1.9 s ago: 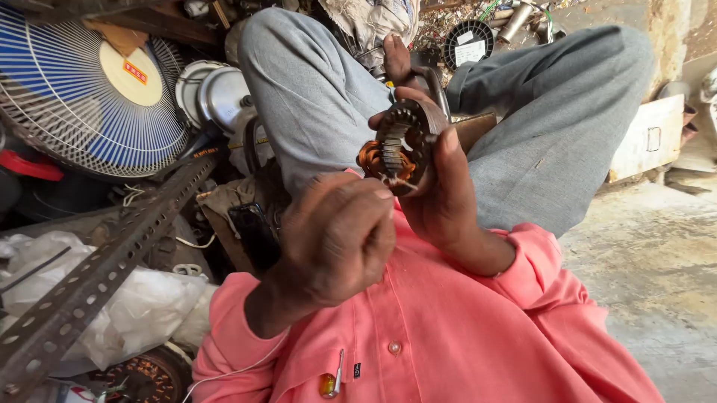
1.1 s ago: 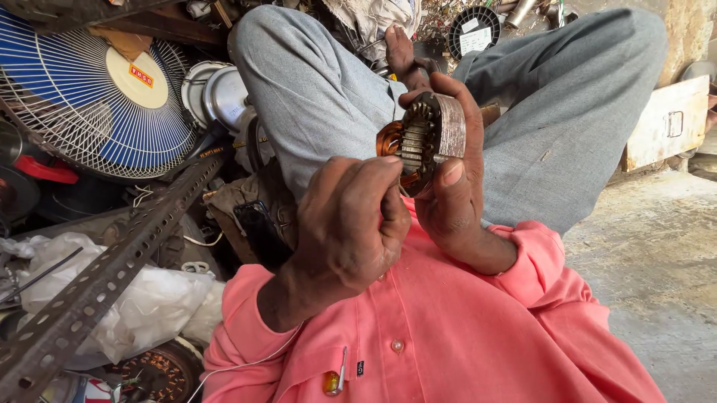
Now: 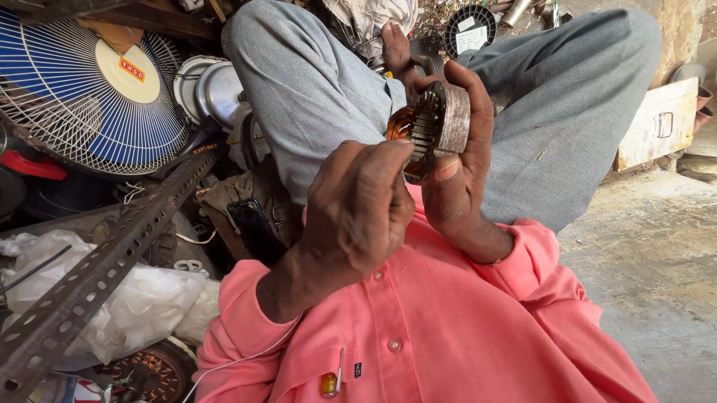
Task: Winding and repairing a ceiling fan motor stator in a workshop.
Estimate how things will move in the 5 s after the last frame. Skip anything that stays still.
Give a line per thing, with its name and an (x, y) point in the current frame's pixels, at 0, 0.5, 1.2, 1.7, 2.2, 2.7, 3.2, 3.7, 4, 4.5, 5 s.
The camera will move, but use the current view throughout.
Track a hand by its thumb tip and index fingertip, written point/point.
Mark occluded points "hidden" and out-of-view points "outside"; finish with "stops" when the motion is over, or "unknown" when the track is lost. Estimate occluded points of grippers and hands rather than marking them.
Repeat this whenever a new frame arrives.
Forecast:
ring-shaped motor stator with copper coil: (432, 130) (423, 133) (424, 128) (422, 127) (430, 123) (438, 119) (439, 117) (440, 120) (436, 120) (421, 126) (415, 135)
left hand: (392, 162)/(400, 136) (368, 179)/(372, 130) (387, 171)/(380, 137) (402, 172)/(392, 136) (402, 152)/(405, 129) (406, 161)/(399, 132) (401, 154)/(393, 127) (394, 151)/(415, 117) (391, 153)/(403, 108) (386, 157)/(381, 112) (385, 165)/(383, 114)
right hand: (453, 170)/(462, 79) (428, 175)/(450, 83) (434, 159)/(443, 74) (471, 115)/(416, 78) (462, 133)/(440, 73) (472, 129)/(457, 67) (471, 131)/(461, 65) (458, 144)/(456, 69) (450, 151)/(454, 69) (445, 137)/(431, 75) (462, 103)/(398, 93)

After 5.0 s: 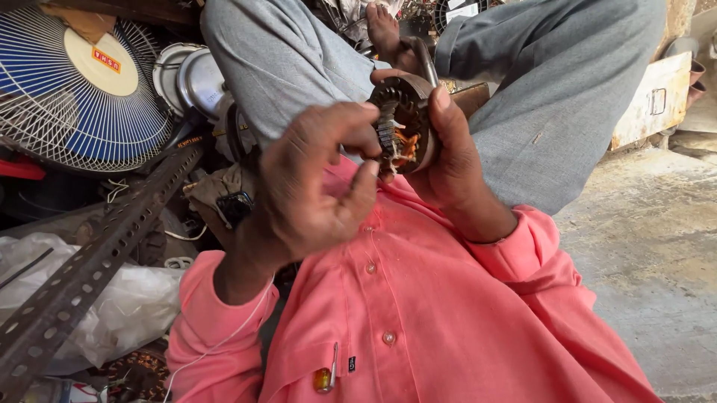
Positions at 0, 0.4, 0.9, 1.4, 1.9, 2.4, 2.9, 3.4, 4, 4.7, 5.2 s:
ring-shaped motor stator with copper coil: (403, 124) (408, 119) (412, 116) (408, 118) (412, 111) (410, 112) (411, 110) (405, 115) (414, 112) (414, 112) (407, 114)
left hand: (372, 158)/(365, 103) (386, 156)/(355, 110) (385, 156)/(375, 122) (374, 160)/(378, 107) (378, 151)/(358, 116) (379, 151)/(385, 118) (381, 155)/(363, 120) (374, 146)/(355, 93) (380, 161)/(368, 119) (381, 152)/(375, 116) (365, 160)/(364, 123)
right hand: (451, 88)/(384, 81) (447, 109)/(404, 68) (454, 101)/(409, 65) (435, 118)/(403, 67) (448, 101)/(412, 58) (434, 110)/(406, 61) (444, 101)/(413, 58) (433, 105)/(404, 63) (444, 112)/(416, 61) (435, 119)/(416, 60) (432, 117)/(408, 64)

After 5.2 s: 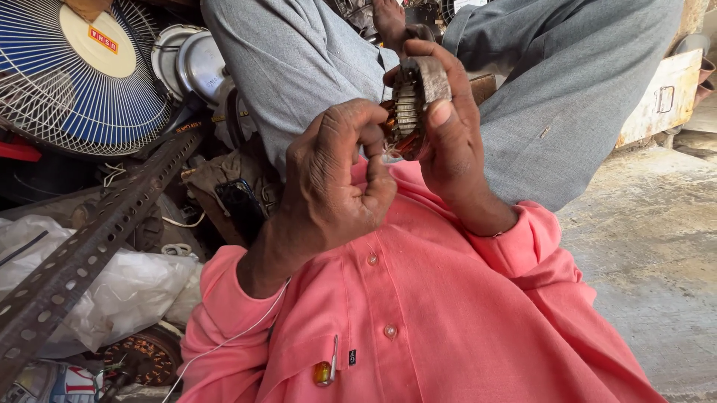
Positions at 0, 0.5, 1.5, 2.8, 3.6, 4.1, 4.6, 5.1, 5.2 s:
ring-shaped motor stator with copper coil: (417, 105) (422, 104) (420, 100) (400, 106) (400, 131) (402, 137) (401, 139) stops
left hand: (373, 152)/(374, 113) (388, 152)/(381, 103) (370, 147)/(366, 93) (405, 165)/(423, 144) (428, 178)/(453, 164) (388, 153)/(413, 134) (391, 156)/(402, 127) (393, 156)/(399, 132) (375, 146)/(357, 87)
right hand: (444, 109)/(419, 53) (455, 101)/(424, 49) (458, 90)/(425, 48) (434, 75)/(378, 78) (416, 87)/(368, 115) (420, 90)/(379, 121) (415, 93)/(377, 122) (411, 96)/(383, 132) (415, 93)/(372, 124)

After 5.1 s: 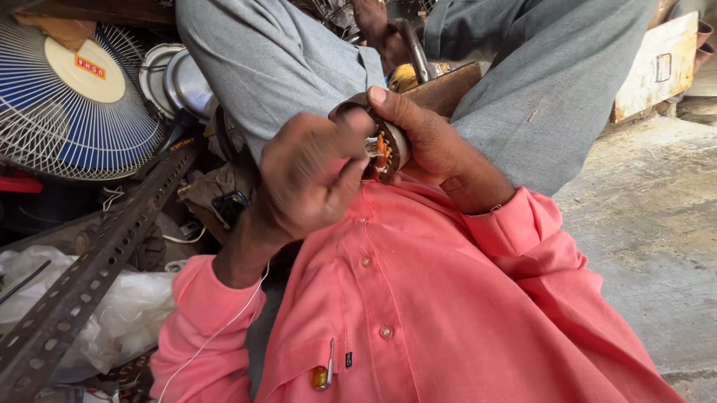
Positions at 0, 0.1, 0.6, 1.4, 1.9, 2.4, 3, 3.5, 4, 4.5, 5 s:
ring-shaped motor stator with copper coil: (374, 137) (373, 136) (376, 130) (382, 130) (387, 130) (383, 120) (388, 119) (392, 114) (406, 114) (422, 116) (347, 126)
left hand: (365, 154)/(363, 130) (348, 145)/(321, 86) (365, 147)/(363, 133) (387, 158)/(360, 95) (365, 143)/(354, 92) (371, 156)/(384, 122) (348, 136)/(350, 83) (370, 136)/(381, 103) (92, 89)/(33, 49) (422, 169)/(419, 143) (341, 142)/(332, 129)
right hand: (383, 89)/(360, 129) (387, 86)/(348, 122) (389, 83)/(356, 123) (398, 78)/(361, 122) (397, 80)/(360, 128) (397, 78)/(351, 93) (408, 76)/(358, 82) (411, 73)/(360, 80) (466, 53)/(357, 88) (477, 66)/(382, 83) (381, 138)/(359, 114)

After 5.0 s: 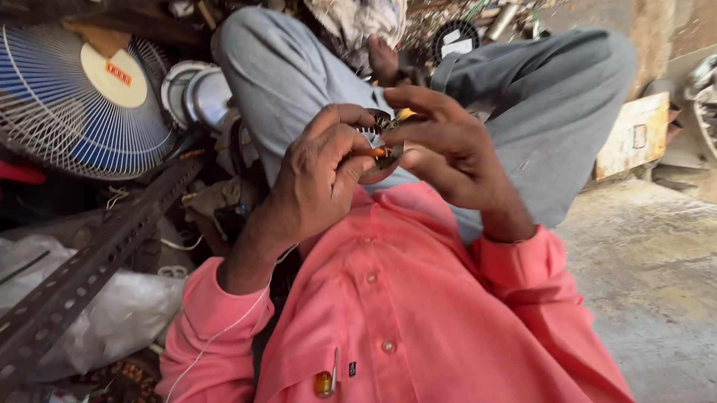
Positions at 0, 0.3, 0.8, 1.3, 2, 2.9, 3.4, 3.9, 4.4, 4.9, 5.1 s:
ring-shaped motor stator with copper coil: (378, 146) (374, 149) (286, 135) (275, 127) (286, 124) (281, 119) (290, 117) (293, 113) (289, 121) (297, 117) (301, 123)
left hand: (369, 159)/(363, 146) (364, 160)/(355, 150) (263, 163)/(270, 138) (269, 154)/(268, 138) (272, 159)/(263, 141) (254, 154)/(256, 144) (299, 153)/(287, 127) (304, 141)/(291, 132) (282, 151)/(281, 124) (281, 149)/(284, 143) (292, 161)/(291, 132)
right hand: (408, 159)/(389, 136) (380, 162)/(374, 151) (314, 156)/(299, 141) (289, 158)/(277, 145) (309, 153)/(296, 138) (328, 167)/(315, 163) (313, 163)/(329, 143) (326, 170)/(330, 172) (302, 165)/(291, 144) (309, 157)/(301, 142) (322, 164)/(305, 145)

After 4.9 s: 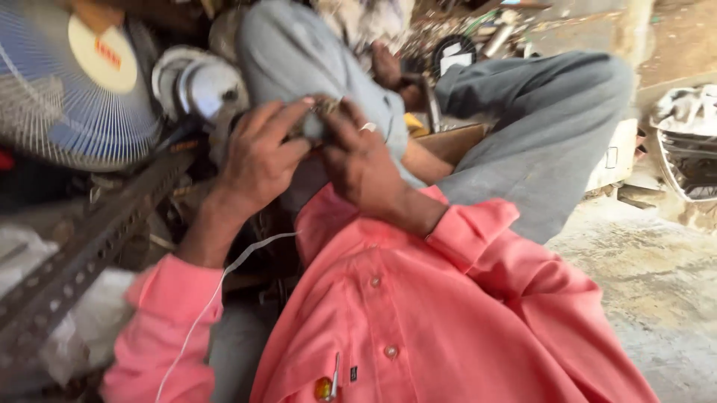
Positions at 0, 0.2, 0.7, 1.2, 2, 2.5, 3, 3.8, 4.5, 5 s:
ring-shaped motor stator with copper coil: (319, 121) (322, 126) (319, 128) (322, 125) (306, 135) stops
orange-handled scissors: hidden hidden hidden hidden hidden hidden hidden (425, 128) outside outside
left hand: (302, 153)/(307, 146) (310, 165)/(314, 136) (311, 153)/(314, 148) (311, 149)/(316, 140) (244, 150)/(210, 127) (213, 187)/(183, 168) (189, 174)/(161, 151) (311, 237)/(302, 237) (326, 199)/(316, 185) (322, 149)/(315, 148)
right hand: (330, 162)/(324, 146) (341, 169)/(326, 149) (335, 169)/(320, 157) (336, 161)/(322, 145) outside unknown

